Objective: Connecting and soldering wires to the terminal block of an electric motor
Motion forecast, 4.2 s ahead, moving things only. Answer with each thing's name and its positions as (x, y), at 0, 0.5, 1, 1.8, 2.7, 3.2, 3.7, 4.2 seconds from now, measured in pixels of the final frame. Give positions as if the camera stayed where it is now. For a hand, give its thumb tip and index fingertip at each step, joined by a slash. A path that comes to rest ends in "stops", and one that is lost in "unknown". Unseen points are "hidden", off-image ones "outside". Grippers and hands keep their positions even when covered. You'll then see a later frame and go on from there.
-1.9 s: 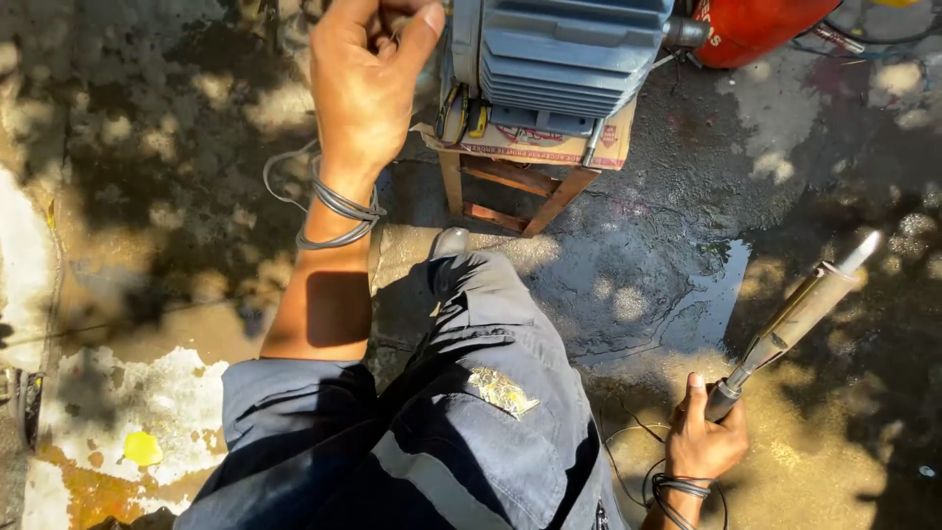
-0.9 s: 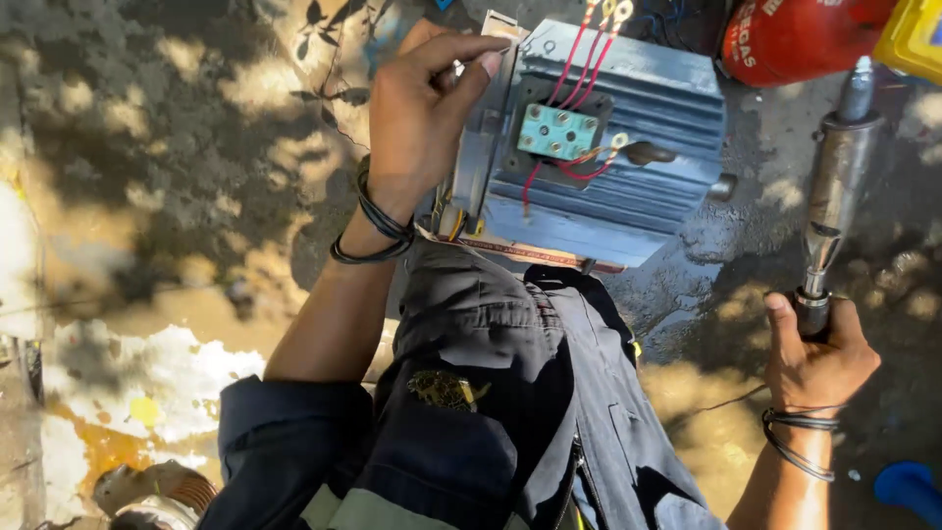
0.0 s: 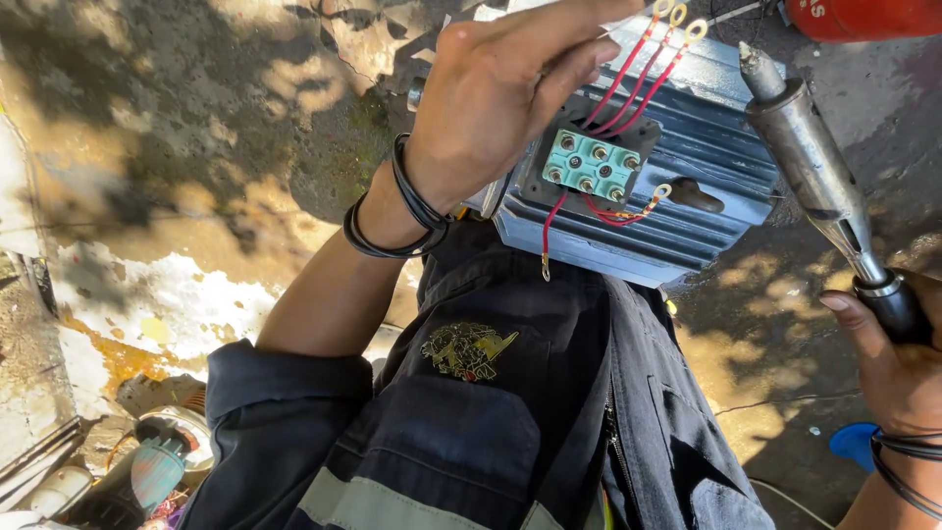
large soldering iron with black handle: (827, 184) (800, 195) (795, 192) (794, 192) (761, 193) (755, 187) (751, 188) (744, 189)
thin silver solder wire: (642, 35) (659, 52) (649, 58) (629, 39) (619, 54) (622, 51) (626, 52) (631, 53)
left hand: (603, 52)/(629, 3) (641, 67)/(646, 48) (632, 71)/(628, 55) (606, 56)/(613, 36) (591, 64)/(599, 43) (597, 59)/(599, 45) (599, 59)/(605, 46) (603, 57)/(608, 43)
right hand: (831, 297)/(872, 282) (812, 291)/(859, 276) (808, 292)/(860, 273) (813, 294)/(850, 284) (788, 285)/(820, 267) (778, 281)/(810, 265) (775, 283)/(803, 266) (768, 284)/(798, 265)

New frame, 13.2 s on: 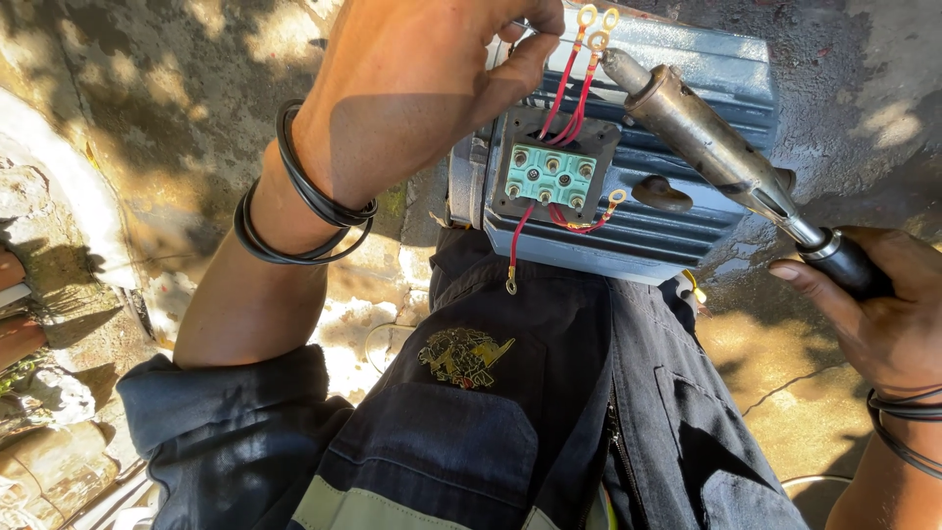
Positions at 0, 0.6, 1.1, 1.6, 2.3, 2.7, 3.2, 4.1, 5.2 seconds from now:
large soldering iron with black handle: (740, 166) (741, 164) (742, 162) (743, 163) (744, 162) (743, 161) (744, 160) (743, 161) (720, 182)

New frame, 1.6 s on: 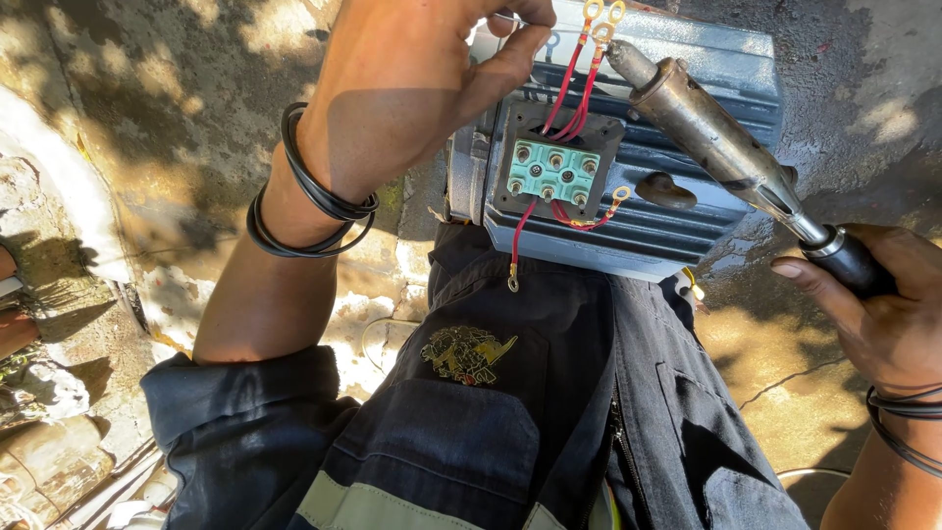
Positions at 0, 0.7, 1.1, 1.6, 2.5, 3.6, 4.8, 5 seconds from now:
large soldering iron with black handle: (746, 162) (748, 161) (747, 160) (748, 160) (746, 160) (723, 181) (714, 189) (714, 188)
thin silver solder wire: (573, 36) (570, 38) (577, 38) (571, 38) (569, 43) hidden (555, 73) (556, 71)

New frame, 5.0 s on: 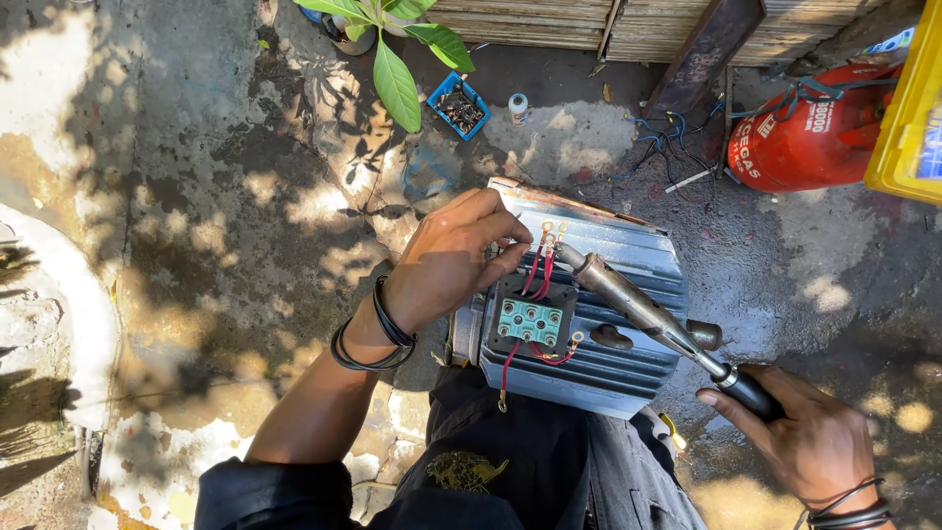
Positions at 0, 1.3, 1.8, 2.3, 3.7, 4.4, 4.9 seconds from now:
large soldering iron with black handle: (662, 327) (643, 306) (647, 297) (655, 293) stops
thin silver solder wire: (537, 247) (507, 229) (504, 224) (517, 228) (522, 226) stops
left hand: (519, 253)/(519, 242) (490, 238)/(489, 226) (482, 238)/(481, 225) (503, 238)/(500, 229) (508, 233)/(504, 227) stops
right hand: (715, 403)/(750, 381) (683, 381)/(705, 361) (679, 376)/(704, 367) (686, 373)/(711, 366) (683, 370)/(708, 360) stops

